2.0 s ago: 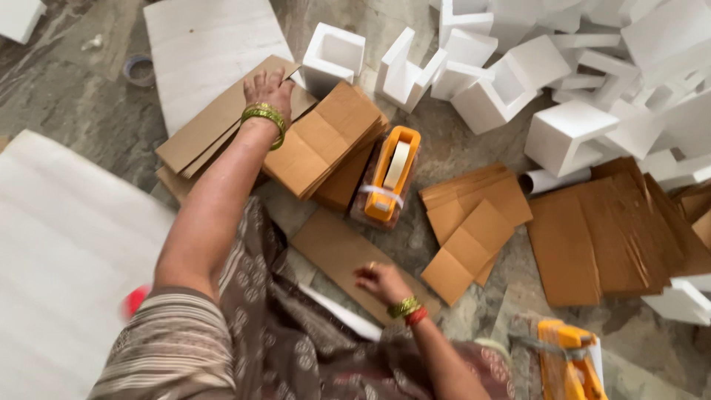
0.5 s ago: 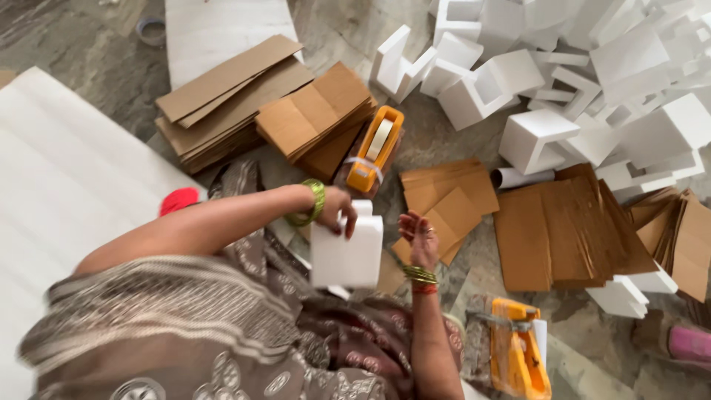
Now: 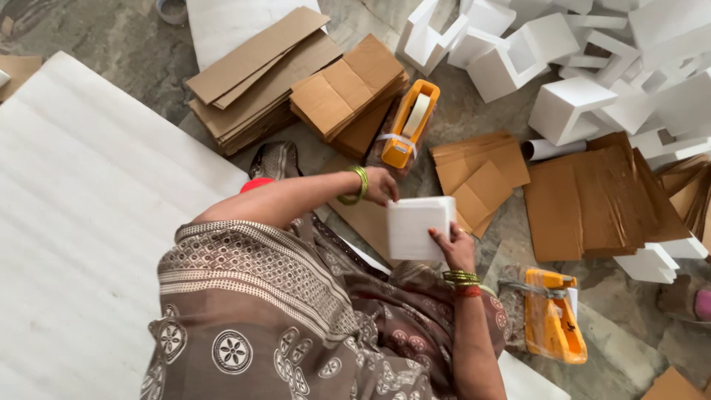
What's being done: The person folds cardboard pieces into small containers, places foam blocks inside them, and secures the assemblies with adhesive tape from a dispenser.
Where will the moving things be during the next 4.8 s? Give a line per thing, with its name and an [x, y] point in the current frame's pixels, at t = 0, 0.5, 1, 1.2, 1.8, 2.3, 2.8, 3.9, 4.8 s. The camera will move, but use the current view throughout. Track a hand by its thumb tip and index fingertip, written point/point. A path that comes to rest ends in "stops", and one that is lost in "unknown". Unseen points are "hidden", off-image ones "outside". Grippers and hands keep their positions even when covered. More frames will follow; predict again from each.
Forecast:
white U-shaped foam block: [421, 228] [441, 218] [426, 231] [429, 229] [391, 217] [384, 210] [377, 213] [371, 209] [359, 218]
long brown cardboard strip: [364, 223] [364, 223] [359, 215] [362, 209] [353, 207] [407, 242] [404, 246] [394, 219] [364, 208]
creased orange-brown cardboard piece: [480, 196] [480, 196] [480, 196] [480, 196] [480, 196] [480, 196] [480, 196] [480, 196] [500, 195]
left hand: [382, 204]/[390, 199] [323, 180]/[319, 179] [324, 191]/[320, 181] [337, 176]/[325, 169] [338, 182]/[336, 180] [359, 212]/[357, 195] [362, 211]/[357, 183] [354, 191]/[364, 182] [358, 202]/[369, 190]
right hand: [433, 232]/[439, 226] [414, 226]/[431, 215] [393, 228]/[410, 224] [395, 224]/[409, 224] [358, 202]/[376, 205] [363, 192]/[365, 193] [433, 248]/[441, 252] [387, 228]/[393, 214] [473, 196]/[517, 201]

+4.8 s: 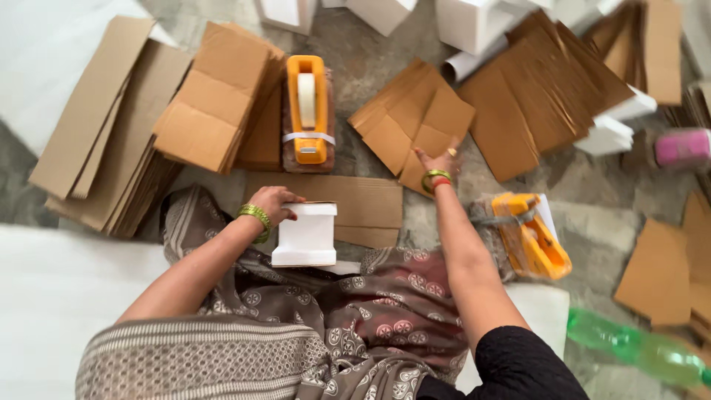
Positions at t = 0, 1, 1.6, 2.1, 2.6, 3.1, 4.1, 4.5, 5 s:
white U-shaped foam block: [306, 234] [308, 232] [289, 238] [290, 238] [286, 237] [317, 249] [318, 249] [314, 250] [311, 245]
creased orange-brown cardboard piece: [438, 138] [439, 154] [326, 199] [326, 215] [325, 209] [317, 228] [315, 230] [311, 229] [309, 225]
left hand: [296, 220]/[302, 201] [301, 216]/[307, 198] [297, 204]/[301, 191] [302, 207]/[302, 194] [307, 202]/[303, 193] [315, 210]/[313, 195] [298, 212]/[309, 196] stops
right hand: [412, 149]/[457, 136] [452, 168]/[456, 151] [351, 215]/[352, 205] [337, 220]/[341, 210] [332, 221]/[342, 213] [319, 232]/[328, 214] [326, 227]/[331, 218] [354, 183]/[362, 166] [318, 207]/[324, 187]

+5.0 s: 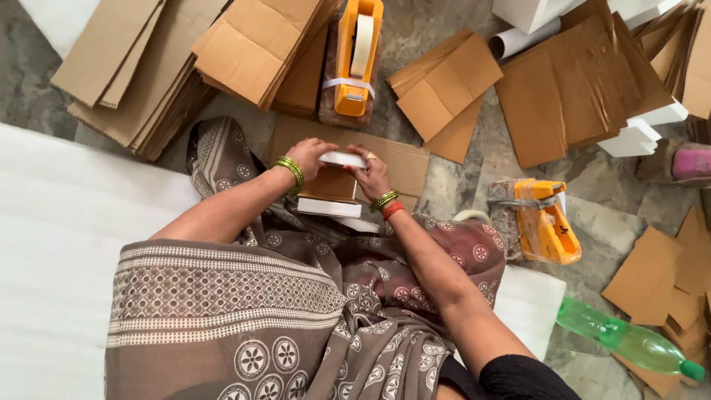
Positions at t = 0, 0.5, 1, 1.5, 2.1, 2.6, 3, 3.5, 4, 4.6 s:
white U-shaped foam block: [330, 203] [326, 191] [329, 192] [329, 191] [332, 196] [333, 196] [335, 200] [346, 192] [347, 198] [346, 200]
long brown cardboard strip: hidden [315, 219] [316, 221] [317, 219] [322, 218] [325, 218] [326, 221] [334, 219] [337, 225] [335, 227]
creased orange-brown cardboard piece: [331, 183] [327, 174] [332, 175] [332, 173] [334, 179] [334, 178] [335, 183] [342, 174] [344, 181] [338, 181]
left hand: [323, 166]/[336, 146] [317, 148]/[329, 136] [325, 146]/[335, 138] [324, 145]/[337, 137] [323, 156]/[345, 146] [319, 158]/[343, 148] [321, 160]/[344, 151] [330, 151]/[337, 138] [332, 160]/[343, 143] [341, 165]/[351, 145]
right hand: [344, 167]/[352, 147] [344, 157]/[348, 139] [361, 92]/[364, 103] [358, 179]/[357, 182] [357, 169]/[369, 167] [374, 133]/[374, 133] [357, 129]/[358, 132] [374, 106]/[378, 111] [359, 133]/[357, 134] [343, 168]/[345, 167]

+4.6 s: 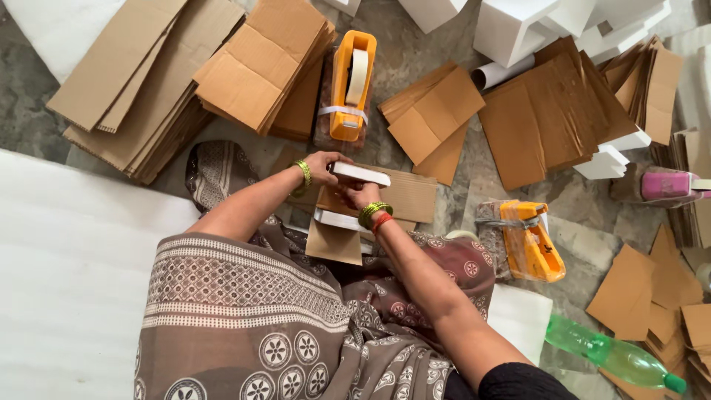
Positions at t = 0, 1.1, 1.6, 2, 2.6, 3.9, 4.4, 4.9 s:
white U-shaped foam block: [344, 216] [346, 215] [344, 219] [344, 223] [345, 213] [388, 325] [414, 324] [392, 256]
long brown cardboard strip: [334, 242] [339, 245] [341, 245] [339, 245] [336, 231] hidden [464, 261] [420, 196]
creased orange-brown cardboard piece: [337, 198] [344, 197] [343, 201] [345, 211] [347, 198] [396, 302] [414, 310] [387, 248]
left hand: [340, 182]/[349, 162] [332, 177]/[334, 159] [327, 178]/[326, 160] [324, 184]/[336, 171] [326, 173]/[310, 198] [416, 298]/[462, 276] [428, 320]/[486, 308] [387, 236]/[410, 212]
right hand: [341, 185]/[342, 184] [343, 129]/[345, 139] [330, 156]/[340, 156] [348, 174]/[356, 166] [348, 181]/[360, 170] [447, 278]/[438, 221] [430, 263]/[425, 250] [434, 200]/[412, 186]

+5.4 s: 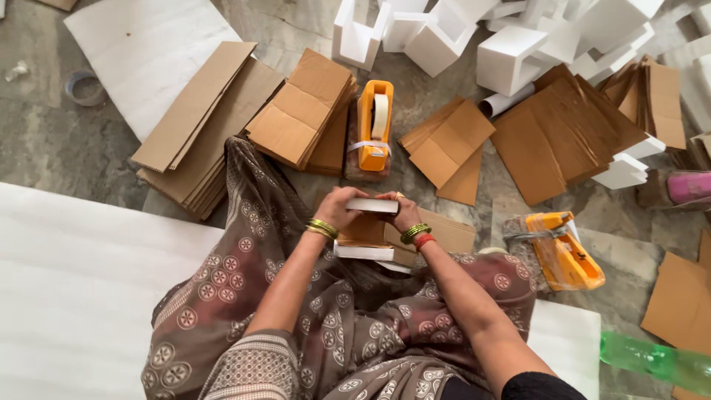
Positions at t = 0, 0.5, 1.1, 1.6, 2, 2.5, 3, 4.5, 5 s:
white U-shaped foam block: [367, 233] [354, 230] [352, 229] [355, 227] [347, 236] [357, 233] [365, 258] [384, 240] [383, 241]
creased orange-brown cardboard piece: [363, 229] [354, 224] [353, 219] [353, 217] [350, 227] [358, 227] [364, 253] [378, 234] [369, 238]
left hand: [358, 212]/[362, 196] [347, 207]/[357, 191] [343, 200]/[356, 187] [344, 196]/[359, 184] [341, 203]/[358, 192] [347, 211]/[359, 195] [356, 228]/[368, 218] [367, 219]/[372, 200] [366, 216]/[375, 199]
right hand: [376, 214]/[379, 198] [375, 148]/[380, 153] [380, 200]/[380, 201] [374, 215]/[380, 210] [371, 216]/[381, 210] [363, 166]/[365, 173] [365, 218]/[369, 219] [383, 170]/[386, 177] [376, 234]/[375, 235]

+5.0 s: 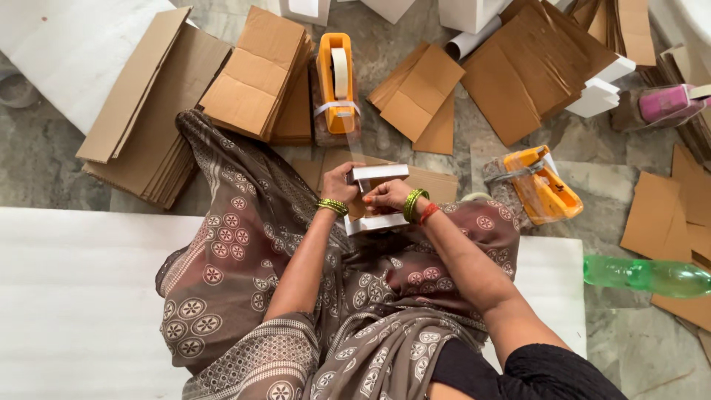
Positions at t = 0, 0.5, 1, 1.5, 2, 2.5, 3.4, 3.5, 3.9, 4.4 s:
white U-shaped foam block: [375, 206] [374, 213] [378, 216] [381, 222] [377, 228] [382, 230] [373, 184] [369, 180] [368, 173] [378, 169]
long brown cardboard strip: hidden hidden [383, 195] [372, 198] [363, 200] hidden hidden hidden hidden hidden
creased orange-brown cardboard piece: [361, 204] [365, 209] [374, 212] [379, 217] [373, 225] [378, 227] [370, 193] [366, 187] [365, 180] [369, 178]
left hand: [355, 182]/[362, 162] [359, 191]/[365, 169] [361, 198]/[361, 176] [361, 201]/[364, 184] [350, 219]/[357, 195] [361, 216]/[353, 202] [350, 176]/[350, 160] [349, 170]/[346, 155] [347, 162]/[344, 146] [356, 165]/[353, 147]
right hand: [368, 198]/[368, 200] [370, 194]/[372, 189] [367, 136]/[370, 139] [345, 148]/[351, 151] [346, 190]/[352, 182] [370, 206]/[357, 193] [363, 102]/[367, 104] [356, 93]/[359, 99] [368, 121]/[366, 126] [378, 182]/[377, 173]

